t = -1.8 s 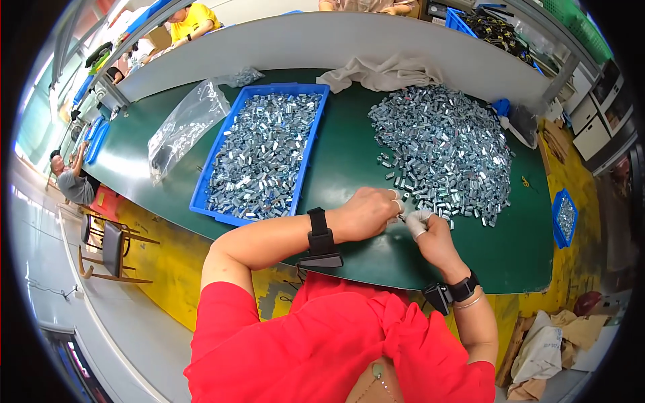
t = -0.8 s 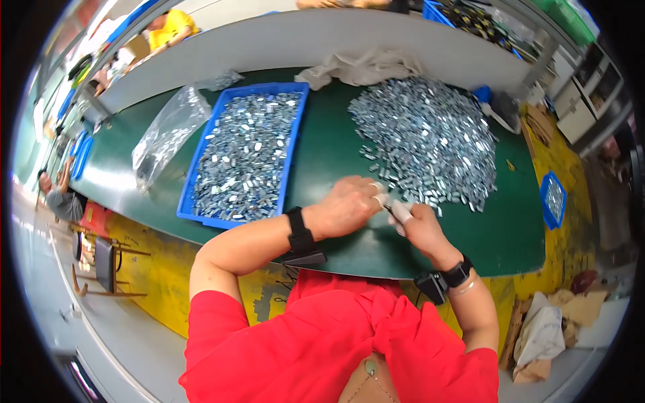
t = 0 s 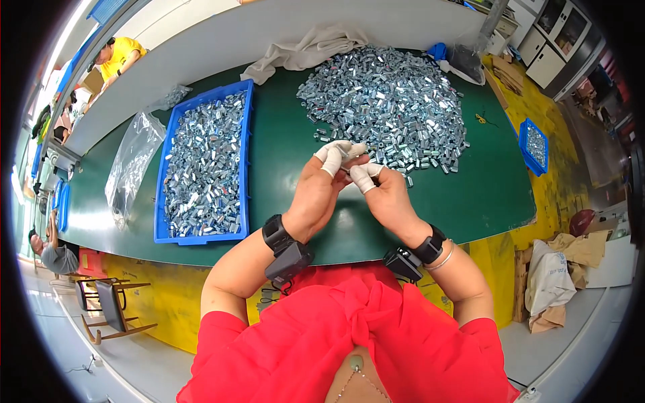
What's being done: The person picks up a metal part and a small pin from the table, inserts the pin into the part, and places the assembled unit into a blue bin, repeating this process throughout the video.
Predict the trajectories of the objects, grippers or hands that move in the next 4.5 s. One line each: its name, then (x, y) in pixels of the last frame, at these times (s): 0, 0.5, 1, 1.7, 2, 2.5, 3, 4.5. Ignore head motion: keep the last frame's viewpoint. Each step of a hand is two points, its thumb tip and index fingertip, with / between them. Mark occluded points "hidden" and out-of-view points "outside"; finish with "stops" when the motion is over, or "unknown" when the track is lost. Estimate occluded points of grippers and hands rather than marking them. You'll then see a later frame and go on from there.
thin metal pin tool: (348, 172) (359, 170) (359, 173) (370, 179) (375, 181) (373, 184) hidden (356, 167)
small silver metal part: hidden hidden hidden (323, 191) (328, 192) (339, 176) (349, 193) (362, 158)
left hand: (335, 147)/(350, 145) (344, 152)/(357, 145) (342, 150)/(355, 145) (214, 143)/(201, 129) (321, 191)/(324, 176) (338, 177)/(332, 171) (345, 199)/(349, 190) (346, 158)/(356, 154)
right hand: (356, 171)/(350, 177) (360, 162)/(355, 175) (361, 154)/(357, 179) (386, 165)/(379, 177) (383, 175)/(374, 183) (380, 179)/(373, 188) (361, 198)/(369, 199) (361, 167)/(351, 180)

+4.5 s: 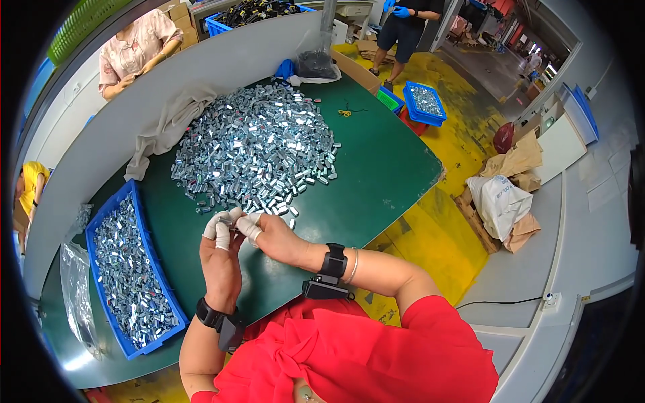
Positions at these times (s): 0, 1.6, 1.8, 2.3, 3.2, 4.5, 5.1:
thin metal pin tool: (235, 224) (242, 233) (236, 225) (243, 239) hidden (265, 211) (256, 218)
small silver metal part: hidden hidden hidden hidden hidden (216, 215) (227, 243)
left hand: (219, 223)/(228, 213) (221, 223)/(232, 212) (220, 222)/(230, 211) (218, 226)/(232, 216) (176, 206)/(188, 197) (219, 216)/(212, 213) (230, 247)/(221, 246)
right hand: (238, 222)/(238, 237) (238, 221)/(242, 242) (237, 217)/(238, 238) (237, 221)/(242, 250) (224, 208)/(224, 211) (264, 205)/(263, 215) (257, 216)/(258, 222)

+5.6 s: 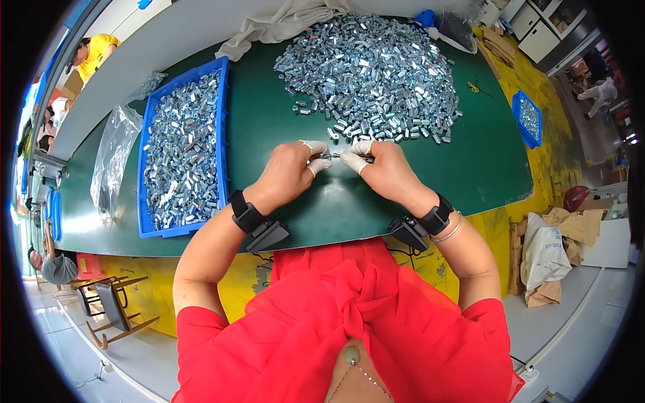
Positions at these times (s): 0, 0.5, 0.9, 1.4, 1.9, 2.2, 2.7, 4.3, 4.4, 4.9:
thin metal pin tool: (339, 155) hidden hidden hidden (355, 144) (359, 141) (360, 142) hidden (373, 133) (376, 145)
small silver metal part: (326, 155) (330, 161) (331, 157) (345, 133) (347, 126) (349, 120) (356, 122) hidden hidden hidden
left hand: (323, 164)/(321, 155) (326, 169)/(332, 158) (325, 161)/(329, 154) (339, 127)/(350, 121) (339, 119)/(360, 119) (343, 119)/(364, 118) (345, 118)/(366, 116) (170, 141)/(161, 132) (170, 129)/(157, 119) (294, 112)/(291, 105)
right hand: (346, 157)/(349, 157) (346, 169)/(347, 169) (330, 158)/(335, 169) (350, 137)/(343, 142) (356, 126)/(352, 146) (359, 122)/(354, 145) (364, 121)/(358, 141) (379, 129)/(375, 134) (375, 131)/(370, 135) (379, 144)/(373, 146)

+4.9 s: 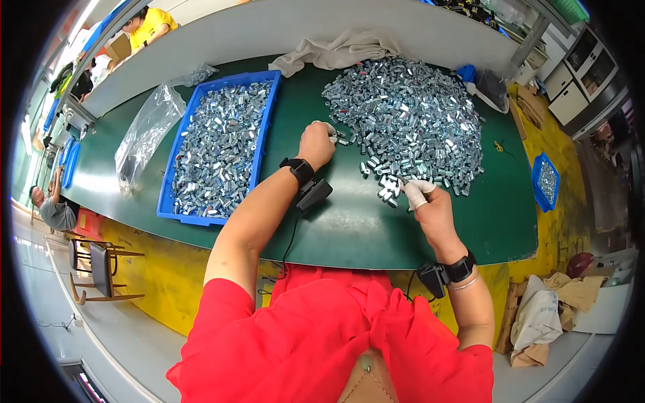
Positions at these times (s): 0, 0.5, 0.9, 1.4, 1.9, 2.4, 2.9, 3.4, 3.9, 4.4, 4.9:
thin metal pin tool: (403, 185) (395, 182) (388, 179) (380, 175) (380, 177) (386, 178) (386, 180) (386, 181) (380, 184) (392, 181) (401, 185)
small silver metal part: (335, 136) (361, 133) (365, 146) (371, 169) (375, 165) (376, 163) (378, 161) (378, 158) (371, 160) hidden hidden
left hand: (333, 139)/(331, 131) (354, 149)/(354, 145) (346, 152)/(346, 151) (366, 156)/(373, 154) (368, 156)/(379, 159) (376, 157)/(387, 163) (377, 156)/(386, 158) (375, 159)/(387, 157) (365, 160)/(377, 159) (276, 121)/(270, 106) (339, 136)/(342, 132)
right hand: (406, 185)/(400, 186) (400, 181)/(394, 185) (396, 178)/(390, 182) (384, 177)/(379, 173) (385, 166)/(379, 178) (390, 159)/(383, 178) (388, 167)/(382, 182) (391, 167)/(381, 182) (383, 173)/(376, 187) (393, 172)/(382, 185) (406, 178)/(396, 190)

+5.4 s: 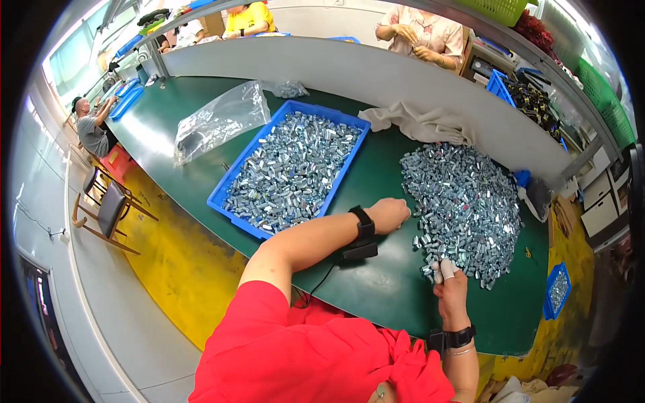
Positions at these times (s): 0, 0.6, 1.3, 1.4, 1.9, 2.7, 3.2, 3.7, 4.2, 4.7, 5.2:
thin metal pin tool: (440, 265) (427, 257) (422, 260) (422, 262) (425, 262) hidden hidden hidden (425, 265) stops
small silver metal part: (410, 213) (423, 250) (422, 254) (423, 256) (423, 256) (423, 256) hidden hidden hidden hidden hidden
small silver metal part: hidden hidden hidden hidden hidden hidden hidden hidden hidden (402, 188) (399, 205)
left hand: (399, 224)/(400, 221) (421, 254)/(423, 248) (410, 260)/(410, 258) (411, 261)/(411, 259) (407, 260)/(407, 256) (407, 263)/(405, 262) unknown
right hand: (445, 259)/(434, 267) (433, 259)/(426, 263) (424, 262)/(422, 272) (426, 262)/(424, 273) (426, 264)/(426, 266) (423, 259)/(420, 271) (426, 259)/(421, 274) (431, 262)/(427, 271) (430, 269)/(426, 270) (433, 268)/(430, 271) (430, 271)/(428, 276)

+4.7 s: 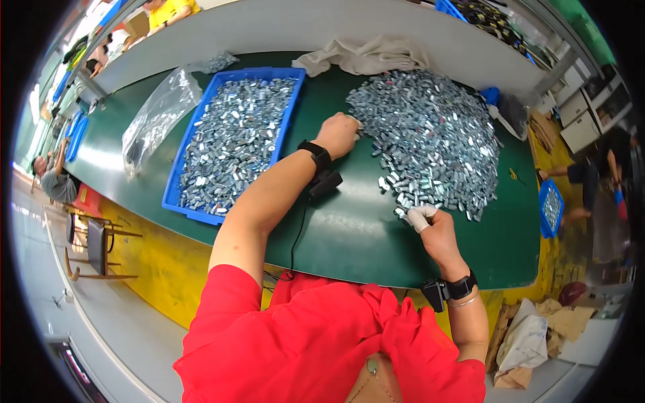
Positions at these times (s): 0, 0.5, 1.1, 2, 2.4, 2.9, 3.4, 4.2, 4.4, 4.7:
thin metal pin tool: (405, 213) (405, 215) (399, 219) hidden hidden hidden (471, 209) (481, 203) (469, 199) (468, 188)
small silver metal part: (360, 132) (359, 151) (359, 177) (373, 213) (377, 215) (388, 223) (386, 216) (460, 314) (462, 312) (461, 308)
left hand: (353, 133)/(355, 132) (354, 178)/(354, 174) (352, 186)/(349, 177) (370, 217)/(378, 209) (372, 219)/(382, 213) (383, 225)/(394, 222) (384, 220)/(392, 217) (452, 310)/(467, 314) (455, 311)/(468, 315) (455, 306)/(468, 309)
right hand: (410, 214)/(408, 218) (408, 218)/(407, 223) (405, 222)/(403, 229) (386, 217)/(391, 221) (388, 215)/(390, 225) (397, 227)/(400, 239) (473, 211)/(458, 215) (484, 207)/(471, 210) (475, 204)/(461, 208) (470, 201)/(455, 205)

